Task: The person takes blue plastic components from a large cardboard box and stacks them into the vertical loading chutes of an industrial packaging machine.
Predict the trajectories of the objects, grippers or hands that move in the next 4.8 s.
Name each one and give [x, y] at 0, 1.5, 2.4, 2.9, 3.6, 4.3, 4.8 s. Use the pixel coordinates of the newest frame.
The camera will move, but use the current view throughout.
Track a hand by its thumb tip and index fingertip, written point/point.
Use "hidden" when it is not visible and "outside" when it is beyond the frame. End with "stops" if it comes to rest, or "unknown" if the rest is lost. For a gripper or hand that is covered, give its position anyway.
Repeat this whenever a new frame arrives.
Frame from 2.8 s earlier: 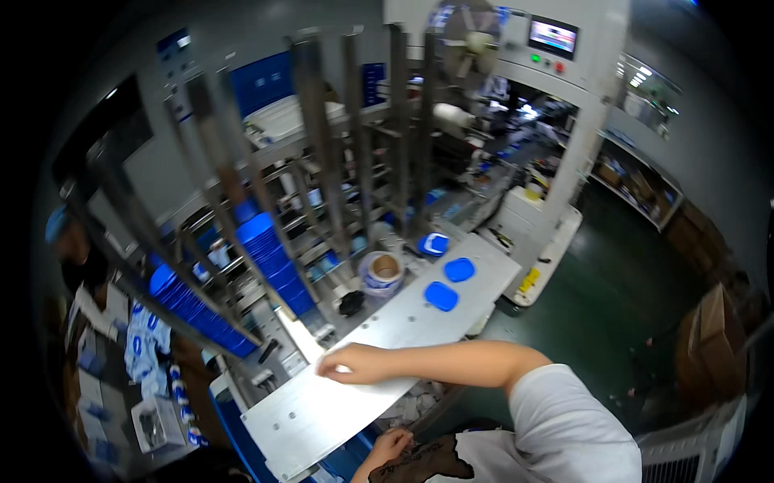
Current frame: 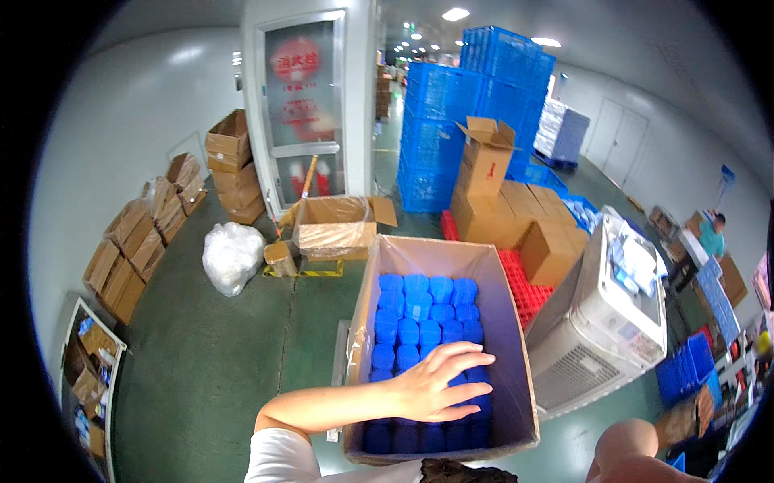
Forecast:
stack of blue plastic lids: hidden [397, 308] [509, 379] [495, 396] [500, 395] [531, 378] [658, 328]
stack of blue plastic lids: hidden hidden hidden hidden [394, 290] [446, 287] [615, 293]
stack of blue plastic lids: hidden hidden [379, 324] [383, 321] [392, 304] [427, 302] [604, 324]
left hand: [472, 409]/[487, 388] [399, 298]/[399, 313] [438, 321]/[439, 341] [373, 317]/[374, 339] [384, 287]/[380, 312] [443, 291]/[427, 318] [602, 296]/[613, 295]

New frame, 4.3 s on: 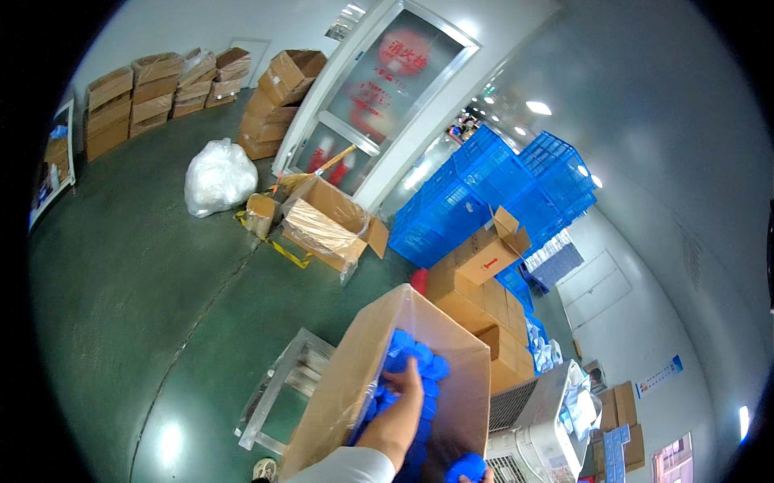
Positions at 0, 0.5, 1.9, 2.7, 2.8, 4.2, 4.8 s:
stack of blue plastic lids: [467, 470] [589, 466] outside hidden hidden hidden hidden
stack of blue plastic lids: [417, 355] [576, 431] outside outside outside hidden hidden
stack of blue plastic lids: [398, 361] [561, 452] outside outside outside hidden hidden
left hand: [415, 358]/[383, 372] [570, 432]/[569, 432] outside outside outside unknown
right hand: [462, 478]/[480, 464] [585, 474]/[597, 462] outside unknown

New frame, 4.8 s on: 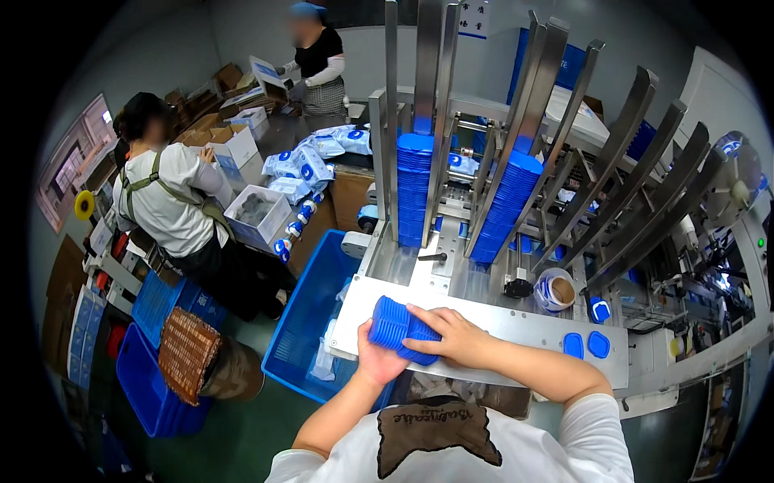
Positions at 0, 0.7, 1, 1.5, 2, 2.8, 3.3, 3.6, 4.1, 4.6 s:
stack of blue plastic lids: [420, 339] [446, 331] [422, 326] outside [411, 129] stops
stack of blue plastic lids: [389, 324] [426, 369] [421, 379] [344, 355] [333, 364] [435, 323] [533, 84] [553, 39] [527, 140] [526, 146]
left hand: [367, 319]/[405, 306] [420, 372]/[430, 341] [418, 383]/[427, 351] [323, 354]/[352, 333] [311, 364]/[339, 341] [413, 335]/[422, 341] [370, 344]/[378, 361] [359, 359]/[365, 376] [371, 382]/[371, 396] [369, 384]/[370, 399]
right hand: [437, 348]/[406, 346] [450, 343]/[446, 308] [435, 337]/[415, 296] outside [433, 152]/[437, 125] [439, 339]/[448, 310] [542, 125]/[541, 86] [562, 64]/[565, 36] [535, 159]/[542, 142] [533, 167]/[541, 139]

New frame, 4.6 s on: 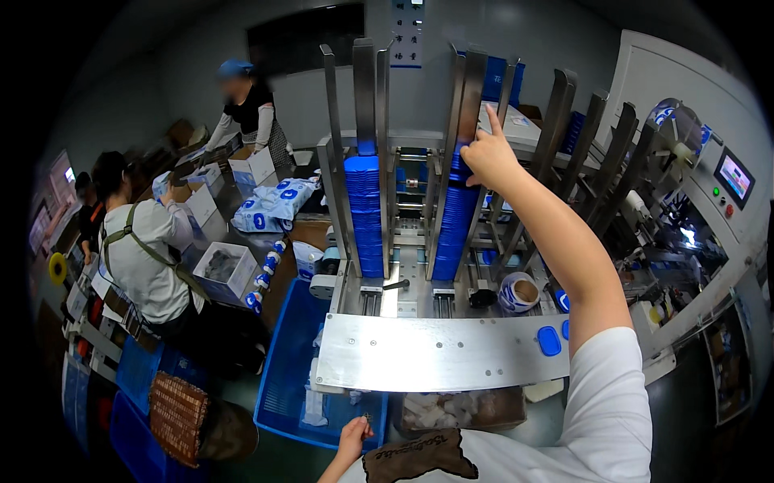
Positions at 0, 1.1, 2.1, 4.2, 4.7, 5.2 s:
left hand: [362, 416]/[366, 431] [437, 424]/[433, 428] [529, 438]/[523, 432] unknown
right hand: [474, 184]/[476, 157] [494, 346]/[489, 337] unknown

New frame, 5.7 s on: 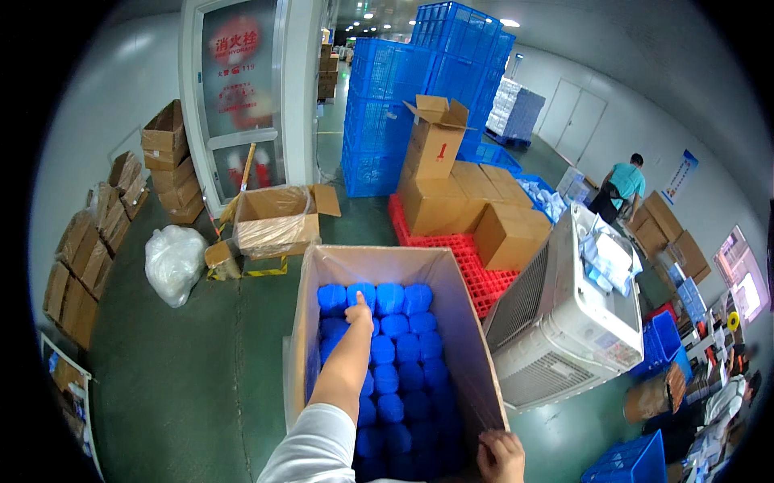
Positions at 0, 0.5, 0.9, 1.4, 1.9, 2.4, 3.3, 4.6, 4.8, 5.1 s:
stack of blue plastic lids: [360, 297] [415, 301] [535, 374] [532, 404] [527, 432] [519, 444] [519, 434] [664, 479] [674, 482] outside
stack of blue plastic lids: hidden hidden hidden hidden [431, 295] [428, 287] [468, 321] [662, 480] outside [682, 479]
stack of blue plastic lids: hidden hidden hidden [412, 292] [407, 294] [413, 294] [425, 305] [665, 464] [671, 474] [686, 467]
left hand: [358, 293]/[354, 311] [405, 298]/[399, 302] [501, 301]/[505, 324] [426, 288]/[402, 300] [405, 290]/[394, 299] [432, 283]/[399, 307] [405, 303]/[445, 292] [675, 455]/[665, 474] [680, 467]/outside [694, 456]/[685, 474]
right hand: [484, 450]/[485, 435] [495, 425]/[496, 408] [532, 384]/[547, 356] [502, 427]/[529, 402] [521, 437]/[539, 422] [505, 455]/[534, 436] [511, 438]/[534, 420] [663, 480]/[666, 482] outside/[677, 482] outside/[691, 482]

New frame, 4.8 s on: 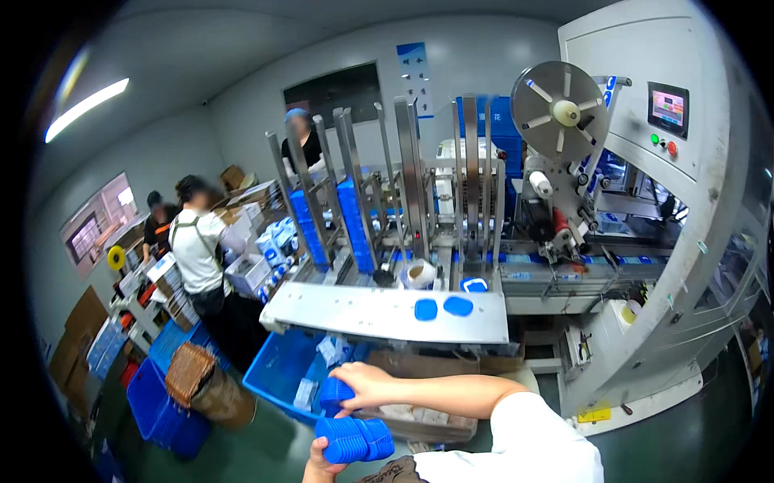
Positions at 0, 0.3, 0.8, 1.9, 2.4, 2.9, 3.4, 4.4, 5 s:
stack of blue plastic lids: [337, 395] [323, 328] [350, 112] [369, 178] [369, 178] hidden hidden hidden hidden
stack of blue plastic lids: [374, 440] [321, 366] [286, 326] [327, 302] [312, 286] [276, 148] [305, 192] stops
stack of blue plastic lids: [339, 440] [294, 369] [268, 333] [298, 316] [308, 321] [301, 320] [292, 332] [336, 307] [299, 275]
left hand: [322, 440]/[347, 410] [271, 367]/[303, 350] [253, 328]/[274, 319] [284, 307]/[310, 308] [306, 318]/[319, 304] [295, 314]/[304, 311] [284, 325]/[295, 324] [312, 307]/[318, 309] [298, 303]/[303, 312]
right hand: [345, 405]/[332, 377] [331, 331]/[310, 306] [354, 119]/[348, 106] [346, 317]/[333, 300] [319, 301]/[324, 288] [284, 163]/[282, 142] [315, 189]/[318, 175] [336, 314]/[338, 295] [311, 275]/[290, 262]

